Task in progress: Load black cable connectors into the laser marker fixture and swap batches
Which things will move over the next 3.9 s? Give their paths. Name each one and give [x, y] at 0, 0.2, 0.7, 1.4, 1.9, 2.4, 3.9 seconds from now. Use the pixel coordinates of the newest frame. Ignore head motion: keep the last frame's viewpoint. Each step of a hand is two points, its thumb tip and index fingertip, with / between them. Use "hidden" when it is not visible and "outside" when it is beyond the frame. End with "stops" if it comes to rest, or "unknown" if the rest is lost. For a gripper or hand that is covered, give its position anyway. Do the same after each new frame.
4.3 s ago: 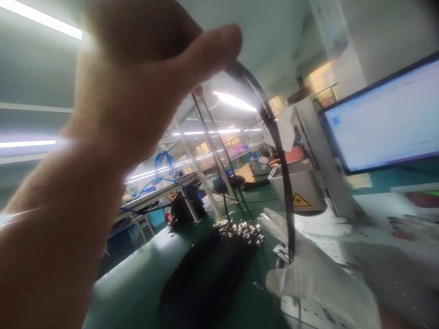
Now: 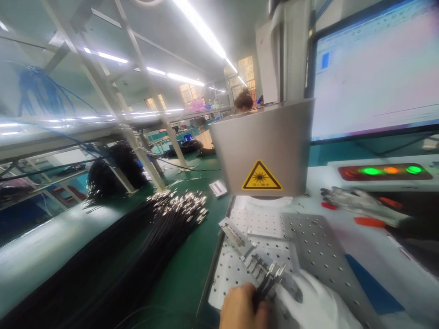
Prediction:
small bunch of black cables with metal connectors: [264, 287] [264, 286] [265, 283] [252, 271] [254, 276] [254, 278] [255, 284]
right hand: [287, 285]/[287, 278] [289, 290]/[285, 280] [288, 281]/[286, 276] [286, 277]/[284, 272] [287, 277]/[282, 272] [290, 291]/[274, 286] [282, 286]/[270, 285]

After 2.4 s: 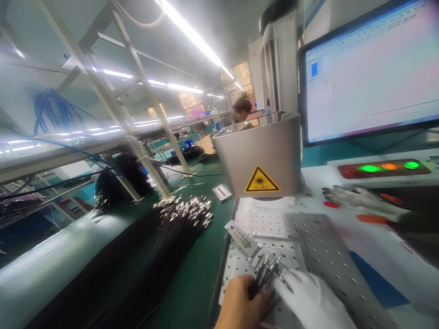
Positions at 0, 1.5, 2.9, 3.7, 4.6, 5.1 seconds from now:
small bunch of black cables with metal connectors: [261, 279] [263, 284] [260, 287] [264, 284] [258, 291] [265, 295]
left hand: [264, 290]/[254, 301] [259, 283]/[258, 291] [250, 281]/[249, 278] [255, 283]/[259, 282] [242, 281]/[250, 281] [253, 281]/[252, 285]
right hand: [297, 289]/[281, 285] [289, 286]/[278, 285] [283, 277]/[272, 279] [276, 269]/[271, 276] [284, 285]/[263, 271] [275, 275]/[265, 270]

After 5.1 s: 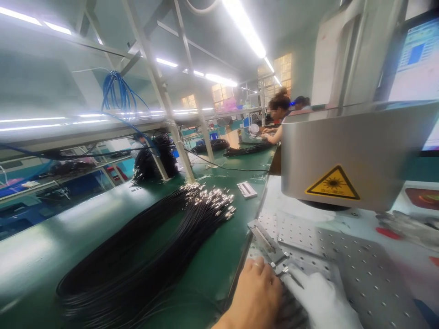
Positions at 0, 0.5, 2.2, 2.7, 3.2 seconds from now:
small bunch of black cables with metal connectors: [287, 302] [287, 304] [287, 285] [283, 284] [279, 284]
left hand: [274, 284]/[272, 287] [279, 291]/[281, 288] [306, 309]/[302, 318] unknown
right hand: [297, 286]/[285, 276] [295, 270]/[289, 272] [324, 302]/[309, 292] [321, 301]/[304, 287] [317, 297]/[306, 286]

